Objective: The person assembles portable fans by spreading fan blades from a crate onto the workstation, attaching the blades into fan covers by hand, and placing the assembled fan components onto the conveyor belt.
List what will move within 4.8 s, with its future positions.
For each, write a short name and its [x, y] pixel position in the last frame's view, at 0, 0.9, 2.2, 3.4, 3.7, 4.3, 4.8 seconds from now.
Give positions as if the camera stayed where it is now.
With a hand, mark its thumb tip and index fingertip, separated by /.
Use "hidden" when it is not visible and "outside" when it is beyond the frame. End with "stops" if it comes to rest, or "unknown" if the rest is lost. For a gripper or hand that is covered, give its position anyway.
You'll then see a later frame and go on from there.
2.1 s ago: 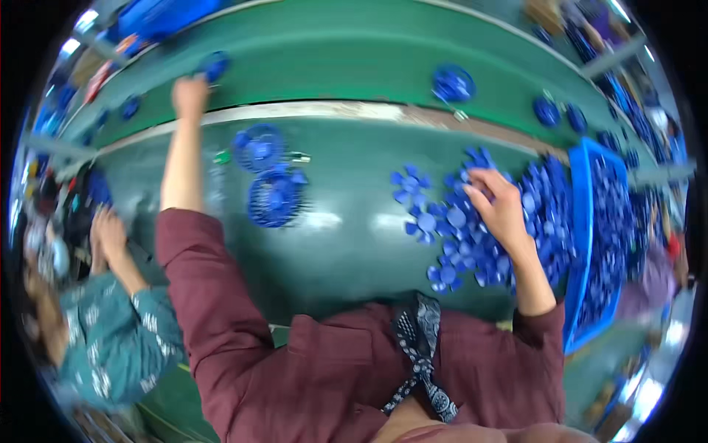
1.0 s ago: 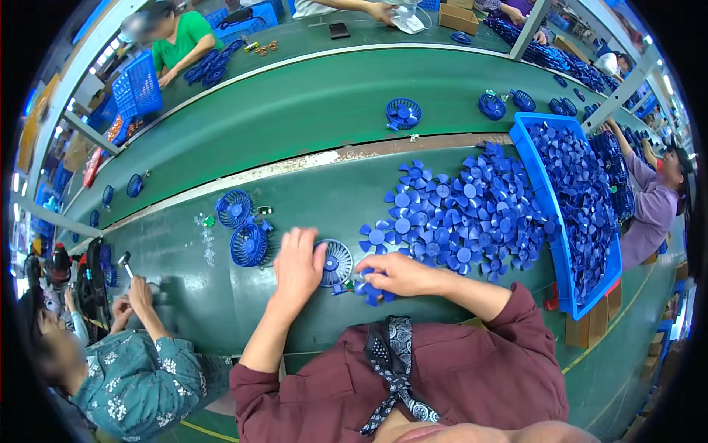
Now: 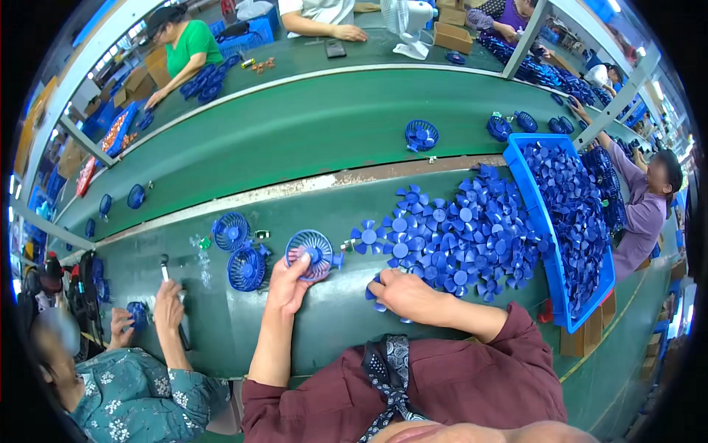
blue fan cover: [310, 255] [334, 238] [310, 239] [335, 239] [461, 144] stops
blue fan cover: [231, 231] [231, 231] [231, 231] [231, 231] [231, 231] [245, 227] [210, 200]
blue fan blade: [376, 293] [375, 288] [356, 279] [341, 238] [461, 143] stops
blue fan blade: hidden hidden hidden hidden hidden [408, 183] [359, 290]
left hand: [305, 256]/[310, 249] [328, 239]/[328, 232] [314, 238]/[312, 230] [327, 249]/[309, 229] [223, 266]/[213, 259] [237, 216]/[240, 210] [191, 201]/[190, 200]
right hand: [381, 301]/[375, 288] [375, 299]/[369, 289] [368, 287]/[359, 278] [347, 240]/[353, 227] [403, 186]/[408, 169] [420, 174]/[412, 169] [367, 294]/[355, 268]

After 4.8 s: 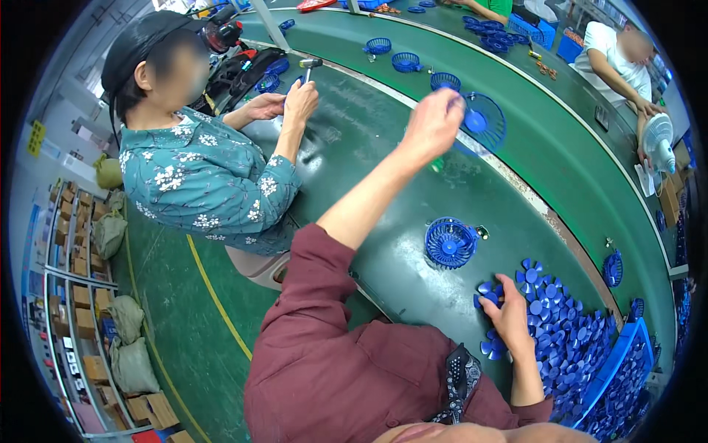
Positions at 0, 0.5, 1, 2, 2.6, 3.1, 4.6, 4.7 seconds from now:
blue fan cover: [478, 122] [519, 261] [527, 265] [537, 263] [600, 247] [645, 278] stops
blue fan cover: [406, 62] [406, 62] [406, 62] [406, 62] [406, 62] [461, 87] [457, 170] [457, 170]
blue fan cover: [445, 83] [445, 83] [445, 83] [445, 83] [445, 83] [445, 83] [513, 208] [512, 216]
blue fan blade: [489, 297] [521, 304] [581, 282] [549, 259] [601, 246] [646, 277] stops
blue fan blade: hidden hidden hidden [508, 338] [508, 338] hidden [515, 284] [513, 284]
left hand: [462, 105]/[459, 103] [508, 256]/[510, 250] [508, 246]/[507, 254] [512, 265]/[514, 252] [519, 230]/[527, 191] [458, 99]/[469, 86] [515, 179]/[509, 182] [516, 190]/[511, 197]
right hand: [483, 305]/[497, 279] [481, 304]/[481, 294] [499, 299]/[512, 278] [510, 276]/[519, 261] [587, 271]/[589, 268] [484, 324]/[496, 310] [507, 295]/[524, 276] [506, 296]/[525, 277]

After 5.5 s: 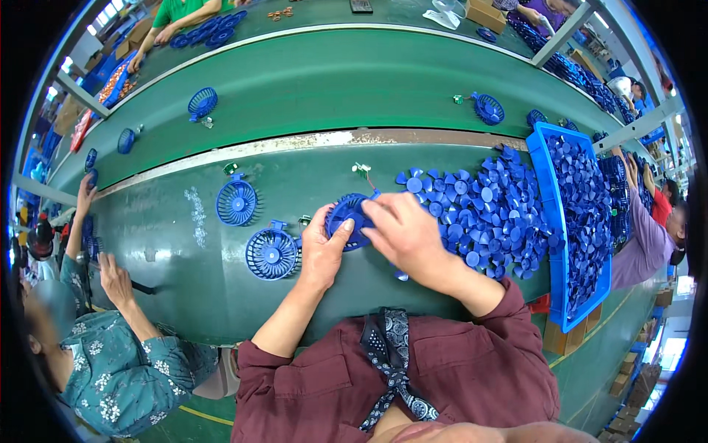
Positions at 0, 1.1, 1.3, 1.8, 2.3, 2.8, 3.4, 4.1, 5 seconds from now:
blue fan cover: [237, 203] [237, 203] [237, 203] [237, 203] [237, 203] [237, 203] [237, 203] [237, 203] [365, 213]
blue fan cover: [352, 219] [405, 121] [478, 125] stops
blue fan cover: [202, 104] [202, 104] [230, 94] [258, 96] [352, 198] [385, 225] [373, 222] [480, 123] [480, 123]
blue fan blade: [356, 220] [411, 110] [420, 98] stops
blue fan blade: hidden hidden hidden [398, 216] [403, 229] [385, 222] [370, 221] [480, 123] [480, 123]
left hand: [352, 222]/[346, 207] [281, 158]/[263, 125] [233, 106]/[219, 95] [248, 118]/[249, 115] [330, 184]/[326, 165] [341, 192]/[342, 200] [361, 221]/[356, 207] [248, 180]/[238, 166] [342, 193]/[362, 200]
right hand: [372, 234]/[369, 206] [424, 126]/[433, 112] [421, 179]/[423, 161] [408, 228]/[399, 218] [396, 236]/[398, 211] [377, 235]/[379, 207] [375, 228]/[380, 191] [412, 147]/[413, 138] [389, 227]/[391, 201]

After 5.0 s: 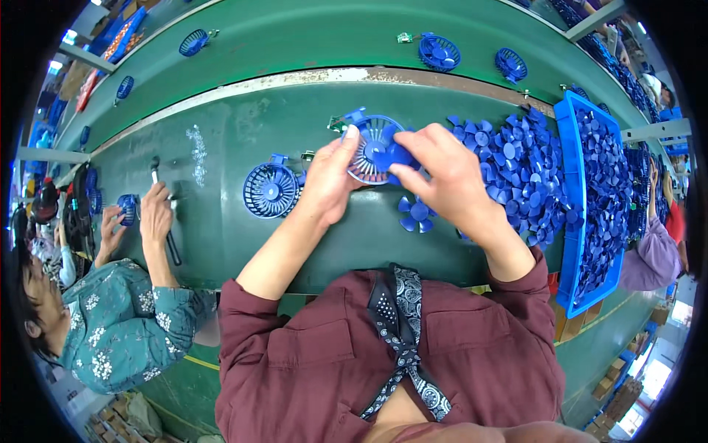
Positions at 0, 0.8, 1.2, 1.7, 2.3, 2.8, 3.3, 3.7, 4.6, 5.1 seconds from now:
blue fan cover: [374, 148] [373, 182] [479, 52] stops
blue fan cover: [271, 190] [271, 190] [271, 190] [277, 195] [308, 178] [343, 146] [366, 164] [359, 175] [462, 48] [462, 48]
blue fan cover: [194, 42] [194, 42] [194, 42] [194, 42] [194, 42] [194, 42] [194, 42] [194, 42] [276, 9] [287, 75]
blue fan blade: [393, 151] [373, 177] [479, 52] stops
blue fan blade: hidden hidden hidden [469, 118] [397, 159] [405, 141] [367, 160] [359, 174] [462, 48] [462, 48]
blue fan blade: [418, 212] [418, 212] [418, 212] [418, 212] [418, 212] [418, 212] [418, 212] [418, 212] [418, 212] [399, 209]
left hand: [351, 128]/[373, 138] [368, 177]/[360, 153] [247, 183]/[240, 171] [256, 173]/[259, 162] [305, 170]/[306, 153] [340, 143]/[343, 132] [359, 160]/[358, 148] [360, 164]/[355, 156] [293, 34]/[291, 16] [289, 114]/[294, 105]
right hand: [400, 169]/[404, 140] [378, 183]/[385, 172] [450, 130]/[450, 106] [462, 117]/[460, 111] [415, 160]/[410, 151] [407, 155]/[410, 127] [374, 175]/[370, 147] [368, 174]/[371, 155] [440, 210]/[431, 187] [405, 232]/[404, 218]

